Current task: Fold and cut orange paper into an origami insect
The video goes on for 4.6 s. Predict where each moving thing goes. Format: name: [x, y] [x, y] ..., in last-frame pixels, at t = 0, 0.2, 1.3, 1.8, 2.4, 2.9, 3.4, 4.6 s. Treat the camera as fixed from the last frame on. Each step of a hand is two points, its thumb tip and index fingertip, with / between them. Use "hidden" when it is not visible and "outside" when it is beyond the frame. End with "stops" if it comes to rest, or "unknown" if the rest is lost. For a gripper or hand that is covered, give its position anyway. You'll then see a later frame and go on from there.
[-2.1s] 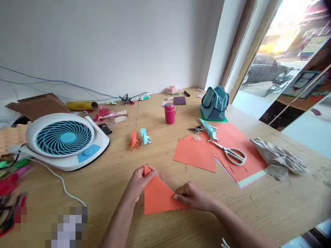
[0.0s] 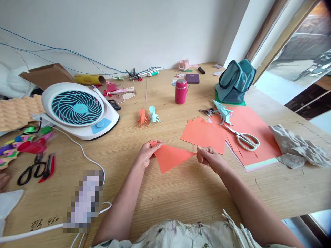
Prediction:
folded orange paper triangle: [170, 157] [168, 151] [175, 153] [186, 153] [178, 159] [177, 163] [170, 168] [174, 171]
left hand: [163, 144]/[160, 143] [161, 142]/[157, 140] [167, 142]/[160, 136] [171, 144]/[160, 135] [179, 160]/[177, 148] [165, 160]/[170, 163] [163, 168]/[167, 165] [169, 176]/[169, 165]
right hand: [197, 147]/[201, 161] [192, 153]/[194, 146] [186, 154]/[184, 149] [191, 156]/[188, 155] [187, 159]/[182, 160] [184, 163]/[178, 159] [180, 167]/[181, 170] [193, 167]/[194, 169]

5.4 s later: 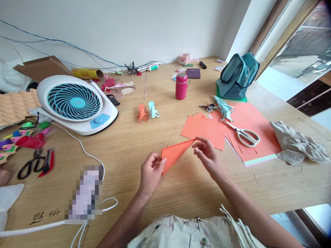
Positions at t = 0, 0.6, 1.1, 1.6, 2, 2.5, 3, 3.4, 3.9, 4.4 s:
folded orange paper triangle: [173, 153] [177, 152] [175, 161] [180, 171] [179, 174] [180, 174] [181, 175] stops
left hand: [165, 159]/[163, 161] [166, 157]/[168, 157] [161, 159]/[166, 153] [171, 171]/[179, 171] [177, 178]/[180, 174] [178, 180]/[182, 172] [177, 177]/[179, 179] [176, 171]/[175, 176] [176, 165]/[175, 169] [174, 164]/[174, 166]
right hand: [195, 149]/[195, 139] [184, 157]/[177, 151] [187, 158]/[179, 156] [187, 162]/[181, 160] [193, 181]/[189, 173] [194, 172]/[188, 171] [197, 172]/[192, 172] [198, 170]/[196, 172] [195, 168]/[198, 173] [194, 167]/[198, 173]

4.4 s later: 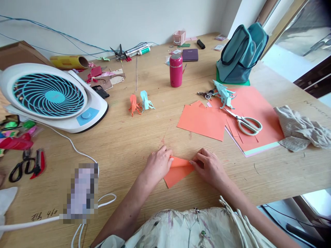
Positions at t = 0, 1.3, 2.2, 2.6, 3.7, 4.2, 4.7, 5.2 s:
folded orange paper triangle: [176, 171] [175, 172] [180, 180] [178, 178] [177, 179] [156, 172] [151, 170] [151, 168]
left hand: [170, 159]/[170, 160] [174, 160]/[172, 159] [180, 176]/[178, 173] [178, 172]/[178, 173] [178, 170]/[180, 173] [180, 171]/[193, 163] [180, 170]/[192, 163] [180, 168]/[190, 163]
right hand: [191, 160]/[196, 165] [191, 161]/[196, 165] [195, 166]/[195, 169] [196, 164]/[197, 167] [195, 164]/[195, 165] [187, 166]/[187, 168] [186, 163]/[185, 166] [186, 161]/[181, 164]

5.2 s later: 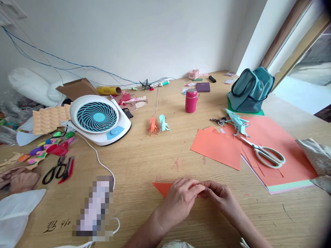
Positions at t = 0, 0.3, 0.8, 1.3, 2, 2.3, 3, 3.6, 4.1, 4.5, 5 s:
folded orange paper triangle: [165, 188] [164, 188] [189, 206] [189, 207] [189, 207] [189, 207] [189, 207] [189, 207] [190, 206] [188, 196] [188, 194]
left hand: [195, 194]/[206, 190] [194, 194]/[204, 191] [195, 192]/[204, 188] [196, 191]/[204, 189] [195, 189]/[206, 187] [194, 191]/[206, 188] [195, 191]/[204, 190] [195, 191]/[203, 191] [194, 193]/[197, 194] [181, 189]/[181, 192] [181, 184]/[180, 188]
right hand: [202, 186]/[196, 189] [201, 186]/[195, 190] [203, 186]/[198, 190] [204, 187]/[199, 189] [202, 187]/[198, 189] [203, 188]/[198, 190] [203, 187]/[200, 192] [202, 188]/[200, 191] [203, 187]/[201, 191] [207, 183]/[205, 187] [208, 182]/[209, 185]

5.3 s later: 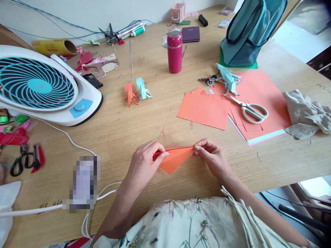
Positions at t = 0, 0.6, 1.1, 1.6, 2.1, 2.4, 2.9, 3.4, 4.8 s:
folded orange paper triangle: [173, 159] [171, 159] [170, 159] [169, 159] [170, 160] [172, 160] [173, 159] [181, 159] [182, 160]
left hand: [165, 152]/[163, 156] [160, 152]/[159, 156] [160, 151]/[159, 153] [163, 151]/[165, 150] [163, 150]/[164, 153] [165, 149]/[166, 151] [165, 148]/[170, 148] [178, 155]/[183, 154] [183, 152]/[180, 154]
right hand: [195, 147]/[195, 149] [197, 147]/[197, 150] [196, 148]/[197, 151] [197, 147]/[198, 150] [196, 154]/[195, 154] [197, 153]/[194, 155] [199, 154]/[190, 152] [197, 155]/[189, 151] [197, 162]/[188, 156]

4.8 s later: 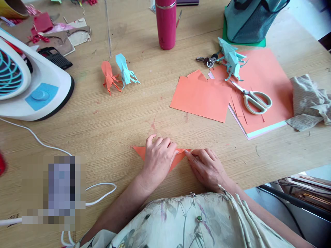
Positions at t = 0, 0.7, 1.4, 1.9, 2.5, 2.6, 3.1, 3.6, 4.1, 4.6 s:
folded orange paper triangle: [176, 158] [176, 157] [177, 158] [177, 158] [176, 158] [176, 158] [176, 158] [172, 159] [170, 160] [167, 162]
left hand: [176, 149]/[173, 152] [176, 150]/[173, 152] [176, 150]/[174, 151] [176, 150]/[174, 151] [176, 149]/[174, 151] [176, 149]/[173, 152] [176, 149]/[174, 151] [171, 149]/[168, 151] [169, 148]/[166, 150] [168, 149]/[163, 149]
right hand: [193, 160]/[182, 153] [190, 149]/[190, 152] [188, 151]/[189, 153] [188, 150]/[190, 153] [197, 159]/[185, 152] [196, 158]/[183, 150] [196, 159]/[185, 152] [195, 159]/[184, 153] [196, 160]/[183, 153] [192, 161]/[180, 154]

